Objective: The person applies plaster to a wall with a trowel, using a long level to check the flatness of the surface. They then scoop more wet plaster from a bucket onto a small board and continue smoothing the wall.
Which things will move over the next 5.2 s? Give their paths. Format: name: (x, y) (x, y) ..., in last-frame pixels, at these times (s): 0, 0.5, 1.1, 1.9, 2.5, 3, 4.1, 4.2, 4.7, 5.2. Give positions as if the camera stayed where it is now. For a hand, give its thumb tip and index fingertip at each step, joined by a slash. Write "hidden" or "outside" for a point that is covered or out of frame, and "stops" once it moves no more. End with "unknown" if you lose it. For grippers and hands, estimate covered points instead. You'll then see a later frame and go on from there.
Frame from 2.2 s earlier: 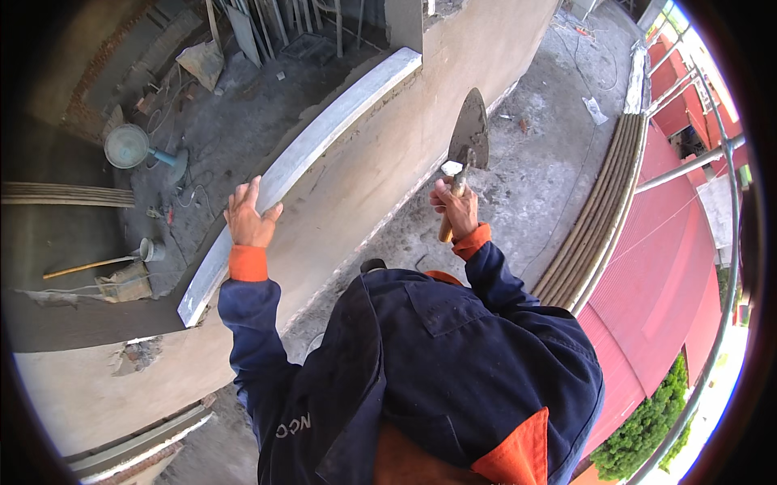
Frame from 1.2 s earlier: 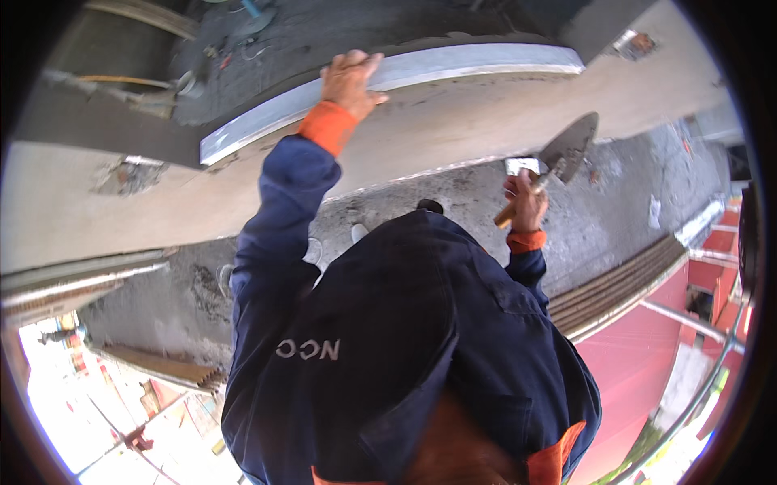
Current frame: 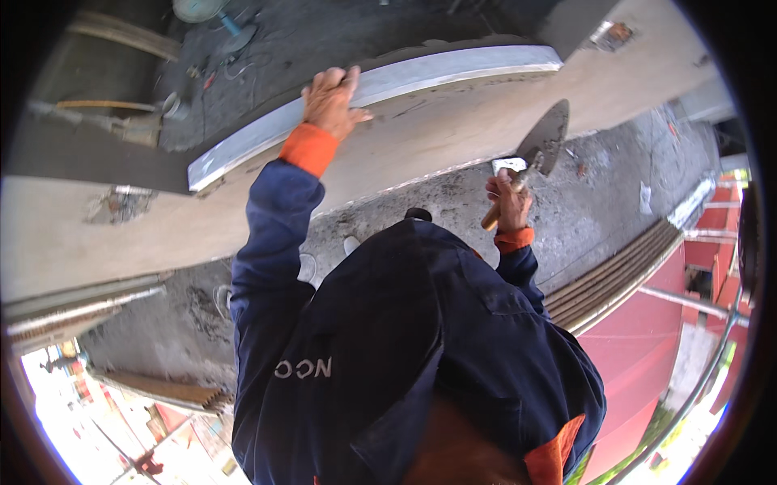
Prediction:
pointed steel trowel with wooden handle: (538, 150) (534, 154) (400, 245) (262, 333) (242, 291) (216, 306) (217, 322) (217, 320) (242, 344) (210, 327)
small rectangular plaster board: (236, 305) (236, 305) (236, 305) (236, 305) (230, 304) (228, 337) (213, 362) stops
left hand: (363, 116)/(355, 70) (357, 113)/(349, 71) (382, 165)/(341, 125) (253, 368)/(259, 369) (238, 302)/(238, 311) (230, 339)/(234, 336) (213, 367)/(220, 359) stops
right hand: (503, 170)/(500, 171) (500, 177)/(498, 177) (413, 254)/(420, 250) (277, 342)/(282, 337) (245, 304)/(253, 300) (220, 323)/(226, 318) (220, 330)/(226, 329) (221, 331)/(224, 326) (244, 342)/(248, 339) (214, 331)/(215, 325)

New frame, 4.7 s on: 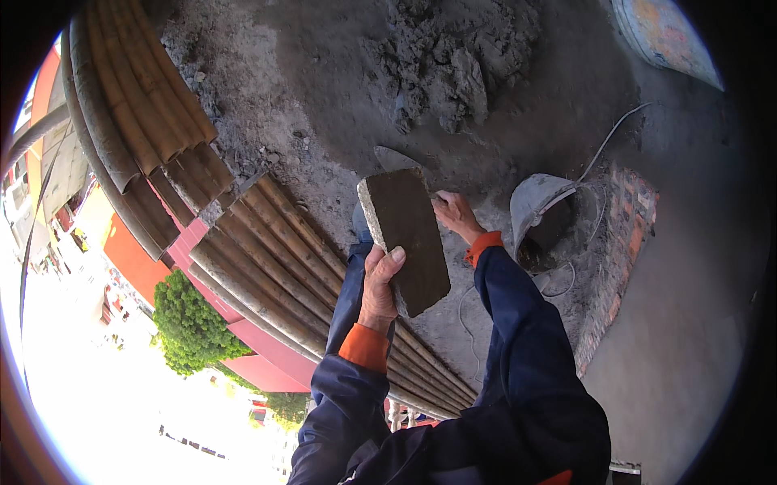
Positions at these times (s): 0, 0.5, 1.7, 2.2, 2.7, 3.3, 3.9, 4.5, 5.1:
pointed steel trowel with wooden handle: (407, 166) (485, 110) (482, 105) (469, 90) (533, 152) hidden outside (548, 479) (571, 479)
small rectangular plaster board: (406, 240) (419, 243) (435, 242) (426, 220) (398, 176) hidden outside outside (586, 461)
left hand: (399, 253)/(406, 224) (415, 254)/(424, 228) (431, 257)/(436, 230) (414, 245)/(417, 222) (412, 211)/(390, 165) unknown
right hand: (433, 197)/(440, 201) (495, 154)/(506, 146) (486, 135)/(500, 127) (469, 118)/(468, 130) (559, 240)/(540, 230) unknown

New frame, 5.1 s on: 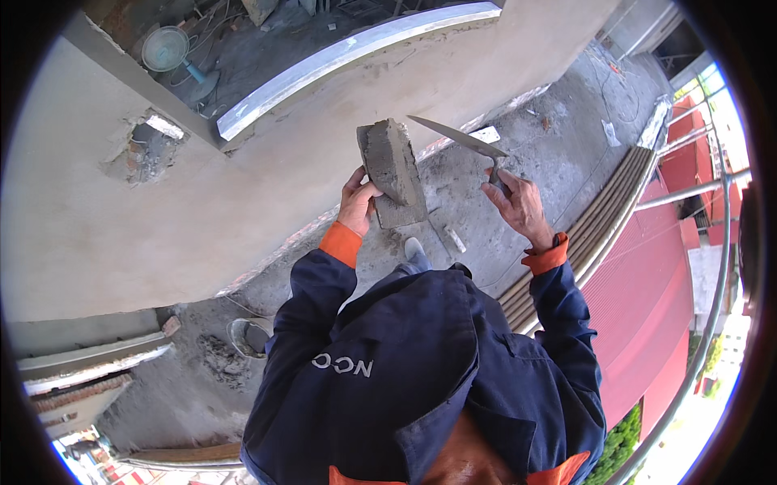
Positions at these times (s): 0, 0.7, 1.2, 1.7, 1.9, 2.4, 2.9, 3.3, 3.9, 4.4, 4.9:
pointed steel trowel with wooden handle: (478, 145) (418, 69) (420, 61) (443, 53) (467, 51) (462, 66) (457, 44) (479, 40) (529, 53) (490, 40) (500, 32)
small rectangular plaster board: (392, 175) (411, 114) (426, 126) (438, 112) (445, 105) (455, 94) (467, 110) (472, 107) (483, 85) (490, 93) (491, 99)
left hand: (379, 186)/(378, 164) (405, 128)/(394, 112) (427, 142)/(410, 127) (439, 124)/(421, 113) (445, 117)/(429, 105) (453, 107)/(439, 93) (466, 120)/(452, 107) (472, 119)/(461, 109) (482, 95)/(471, 86) (488, 103)/(476, 92) (490, 109)/(479, 100)
right hand: (487, 186)/(497, 184) (441, 86)/(445, 80) (439, 76)/(440, 76) (464, 68)/(463, 68) (489, 65)/(489, 66) (486, 78)/(485, 70) (474, 58)/(473, 56) (497, 52)/(495, 53) (545, 70)/(543, 68) (504, 53)/(504, 50) (516, 45)/(512, 45)

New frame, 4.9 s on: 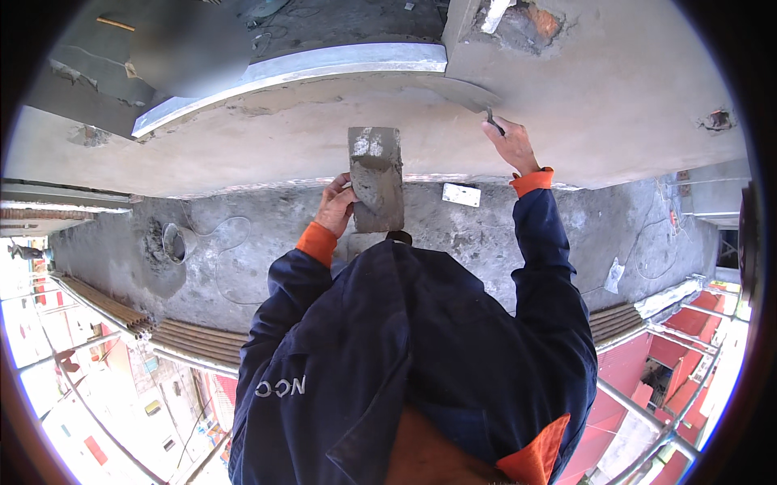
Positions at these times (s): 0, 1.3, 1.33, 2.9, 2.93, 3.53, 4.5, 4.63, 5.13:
pointed steel trowel with wooden handle: (476, 98) (463, 169) (464, 165) (313, 152) (303, 153) (281, 104) (307, 119) (282, 120) (237, 127)
small rectangular plaster board: (376, 179) (362, 170) (364, 169) (273, 176) (271, 174) (252, 185) (223, 224) (214, 230) (199, 240)
left hand: (358, 191)/(362, 173) (346, 185)/(349, 168) (348, 183)/(350, 166) (259, 191)/(264, 174) (257, 189)/(262, 172) (234, 198)/(244, 181) (207, 235)/(216, 224) (198, 240)/(209, 229) (184, 250)/(195, 239)
right hand: (486, 125)/(489, 123) (473, 202)/(471, 205) (474, 203)/(475, 202) (335, 183)/(346, 169) (321, 185)/(332, 169) (288, 128)/(305, 123) (307, 139)/(297, 152) (278, 140)/(270, 153) (236, 145)/(231, 156)

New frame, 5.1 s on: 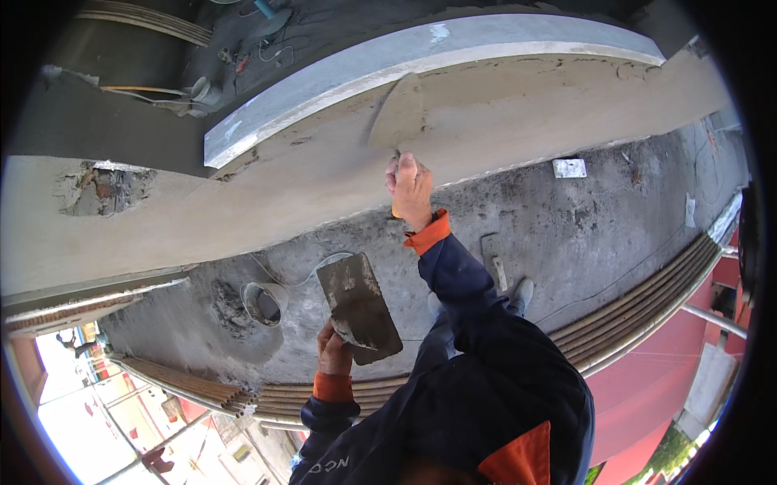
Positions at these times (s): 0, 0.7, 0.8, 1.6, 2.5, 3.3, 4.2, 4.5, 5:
pointed steel trowel with wooden handle: (397, 127) (455, 246) (447, 263) (388, 208) (403, 104) (343, 131) (344, 220) (349, 195) (414, 105)
small rectangular plaster board: (359, 308) (413, 274) (414, 269) (336, 233) (354, 250) (337, 277) (316, 237) (324, 236) (376, 242)
left hand: (344, 330)/(347, 308) (386, 300)/(394, 276) (387, 298)/(395, 272) (341, 265)/(324, 236) (348, 282)/(342, 259) (332, 307)/(329, 284) (313, 269)/(305, 238) (314, 270)/(310, 237) (356, 271)/(355, 240)
right hand: (409, 154)/(391, 175) (487, 247)/(497, 273) (488, 260)/(501, 284) (442, 245)/(445, 214) (434, 135)/(445, 122) (365, 163)/(378, 156) (400, 247)/(402, 212) (402, 219)/(403, 189) (442, 140)/(453, 127)

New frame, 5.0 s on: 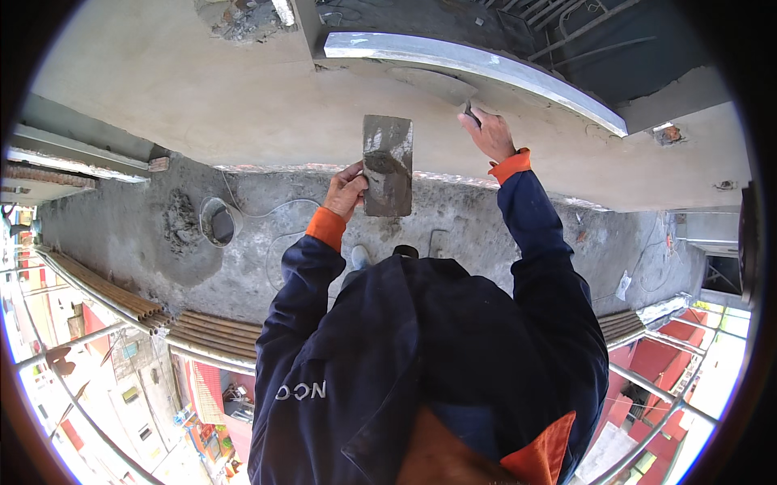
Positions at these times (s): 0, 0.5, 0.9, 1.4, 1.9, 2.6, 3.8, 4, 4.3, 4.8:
pointed steel trowel with wooden handle: (454, 92) (500, 107) (440, 105) (502, 109) (500, 161) (483, 94) (438, 117) (433, 87) (428, 93) (409, 77)
small rectangular plaster board: (387, 166) (380, 187) (382, 187) (403, 177) (418, 144) (416, 183) (378, 205) stops
left hand: (365, 180)/(370, 161) (359, 202)/(362, 187) (360, 208)/(363, 191) (384, 198)/(387, 181) (410, 169)/(406, 149) (398, 202)/(399, 183) (364, 228)/(363, 205) stops
right hand: (462, 118)/(469, 116) (507, 131)/(509, 133) (448, 133)/(456, 127) (511, 133)/(514, 134) (512, 195)/(519, 188) (491, 117)/(497, 113) (453, 132)/(456, 133) (444, 112)/(448, 112) (436, 113)/(444, 112) (419, 101)/(429, 96)

